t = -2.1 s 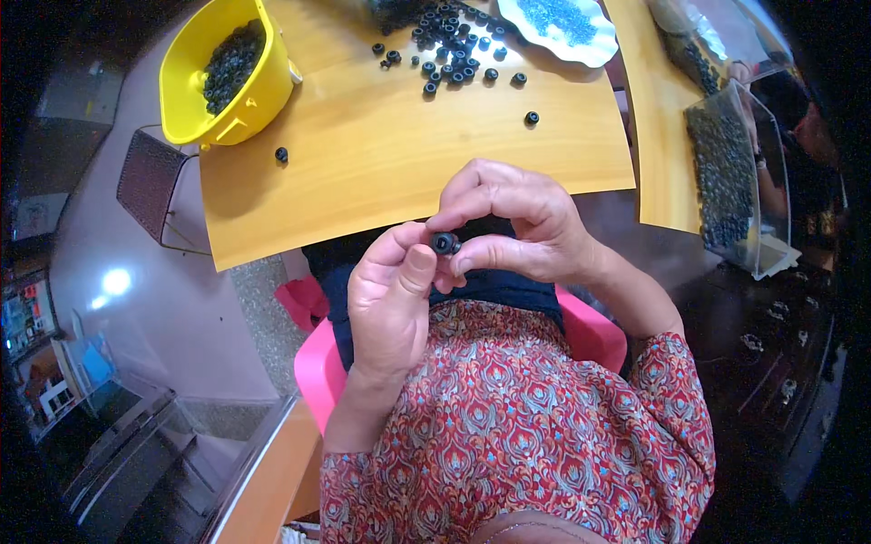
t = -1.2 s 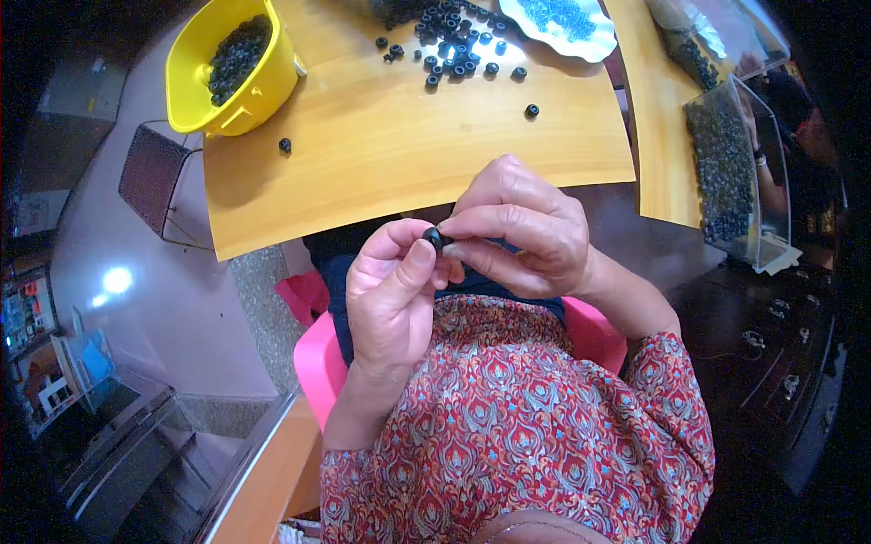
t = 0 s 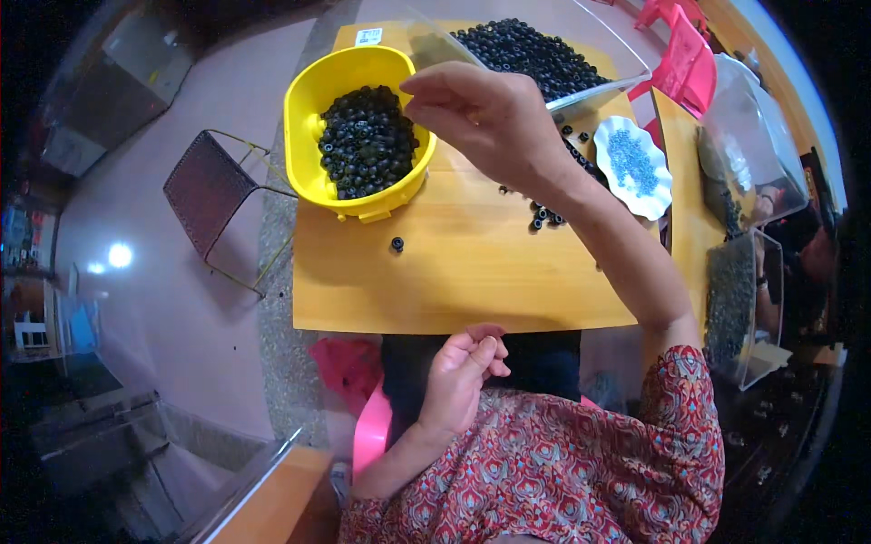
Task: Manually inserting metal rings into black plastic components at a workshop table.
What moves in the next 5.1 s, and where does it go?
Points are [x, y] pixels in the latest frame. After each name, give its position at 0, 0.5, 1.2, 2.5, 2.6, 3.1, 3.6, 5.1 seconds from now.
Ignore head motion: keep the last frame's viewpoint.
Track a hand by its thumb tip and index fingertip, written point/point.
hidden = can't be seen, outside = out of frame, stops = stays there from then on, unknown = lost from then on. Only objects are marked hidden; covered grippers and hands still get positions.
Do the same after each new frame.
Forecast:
black plastic round housing: hidden hidden hidden [555, 409] [555, 414] [558, 401] [543, 390] [531, 378]
left hand: [487, 341]/[497, 331] [516, 339]/[514, 324] [523, 347]/[522, 334] [550, 423]/[557, 393] [549, 426]/[553, 391] [547, 416]/[549, 389] [526, 393]/[541, 370] [530, 389]/[521, 361]
right hand: [424, 122]/[416, 98] [578, 181]/[577, 171] [521, 166]/[517, 155] [564, 419]/[564, 396] [561, 425]/[560, 405] [561, 413]/[573, 397] [552, 405]/[553, 383] [546, 386]/[540, 369]

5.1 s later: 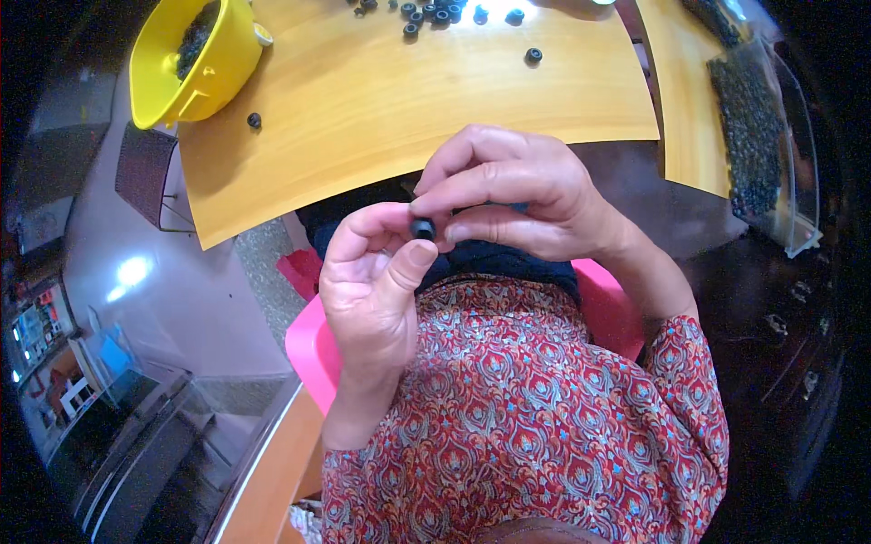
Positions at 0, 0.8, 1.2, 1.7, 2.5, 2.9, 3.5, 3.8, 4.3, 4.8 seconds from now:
black plastic round housing: [422, 228] [437, 233] [436, 229] [422, 198] [416, 153] [439, 144] [445, 146] [447, 122] [449, 164] [440, 186]
small shiny ring: hidden hidden hidden hidden hidden hidden outside [535, 11] [448, 150] hidden
left hand: [426, 246]/[405, 204] [411, 235]/[431, 203] [419, 233]/[431, 197] [403, 206]/[430, 183] [397, 159]/[423, 144] [421, 144]/[447, 140] [431, 149]/[448, 137] [431, 126]/[450, 112] [430, 171]/[450, 147] [432, 195]/[440, 167]
right hand: [456, 238]/[427, 210] [454, 241]/[429, 220] [453, 237]/[433, 216] [476, 151]/[462, 135] outside outside outside [551, 26]/[546, 4] [489, 169]/[472, 131] [477, 195]/[453, 165]

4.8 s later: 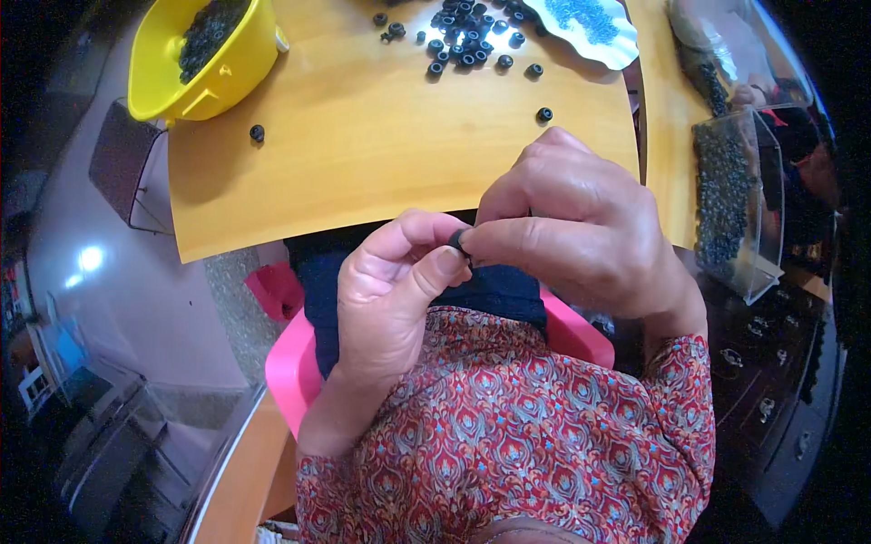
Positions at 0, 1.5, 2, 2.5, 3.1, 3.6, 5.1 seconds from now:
black plastic round housing: [460, 243] [389, 179] [381, 190] [411, 234] [428, 245] [430, 249] [462, 283]
small shiny ring: hidden [391, 178] [382, 190] [412, 234] [432, 245] hidden hidden
small black plastic cap: [421, 37] hidden [429, 96] [477, 180] [447, 250] [438, 250] [469, 287]
left hand: [453, 253]/[460, 224] [375, 185]/[397, 174] [362, 197]/[389, 183] [392, 243]/[419, 223] [409, 251]/[427, 228] [407, 263]/[422, 226] [450, 295]/[453, 262]
right hand: [499, 259]/[488, 234] [429, 38]/[429, 30] [445, 84]/[427, 83] [487, 187]/[458, 162] [458, 275]/[448, 232] [452, 259]/[436, 236] [489, 314]/[442, 269]

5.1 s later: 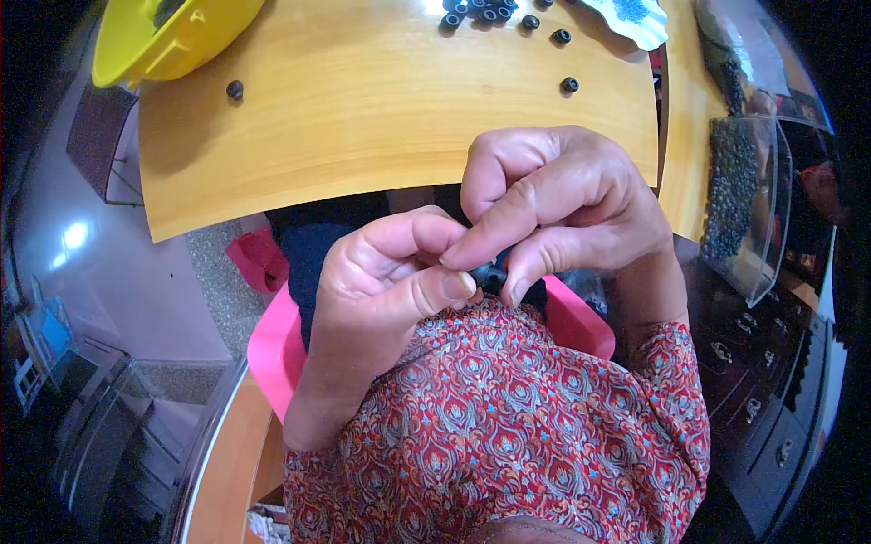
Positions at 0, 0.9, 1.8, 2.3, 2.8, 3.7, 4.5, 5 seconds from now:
black plastic round housing: [485, 276] [522, 308] [470, 246] [459, 227] [318, 66] hidden hidden hidden
small black plastic cap: [494, 282] hidden [482, 245] hidden hidden hidden hidden hidden
left hand: [467, 288]/[472, 247] [514, 326]/[514, 291] [466, 262]/[457, 217] [453, 246]/[445, 212] [404, 212]/[405, 183] [417, 196]/[423, 172] [436, 190]/[441, 172] [440, 202]/[439, 177]
right hand: [516, 317]/[464, 260] [549, 353]/[510, 304] [490, 269]/[486, 222] [486, 243]/[486, 220] [349, 66]/[355, 45] outside outside outside

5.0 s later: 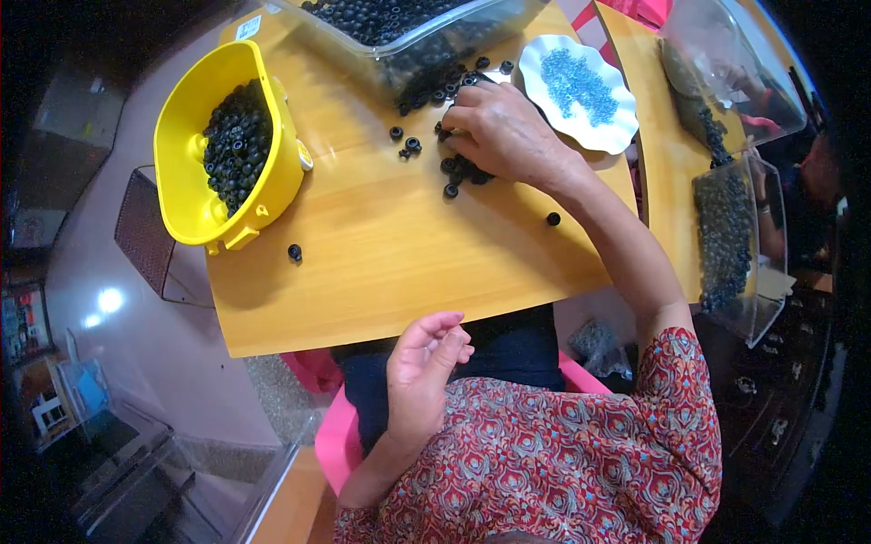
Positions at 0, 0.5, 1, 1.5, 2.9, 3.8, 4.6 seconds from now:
black plastic round housing: [442, 131] [453, 311] [479, 386] [480, 384] [474, 362] stops
left hand: [459, 335]/[457, 314] [426, 317]/[442, 297] [455, 378]/[472, 352] [451, 381]/[481, 369] [447, 358]/[476, 361] [456, 364]/[466, 346] [452, 356]/[484, 342]
right hand: [456, 135]/[458, 127] [472, 315]/[463, 294] [492, 393]/[480, 374] [491, 396]/[477, 374] [490, 370]/[478, 353] stops

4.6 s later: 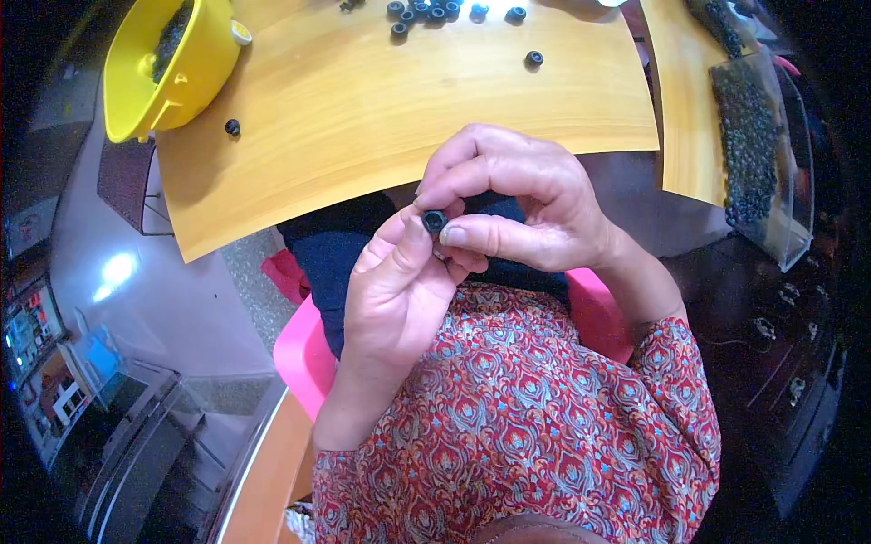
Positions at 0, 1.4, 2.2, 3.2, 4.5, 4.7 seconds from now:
black plastic round housing: [433, 222] [424, 139] [437, 149] [420, 216] [348, 168] [356, 151]
small shiny ring: hidden hidden [493, 90] [421, 216] [348, 167] [358, 151]
left hand: [398, 217]/[444, 201] [411, 142]/[425, 133] [418, 157]/[432, 138] [413, 231]/[419, 201] [336, 176]/[353, 154] [345, 161]/[361, 141]
right hand: [453, 237]/[433, 207] outside [520, 95]/[514, 66] [465, 234]/[444, 212] outside outside

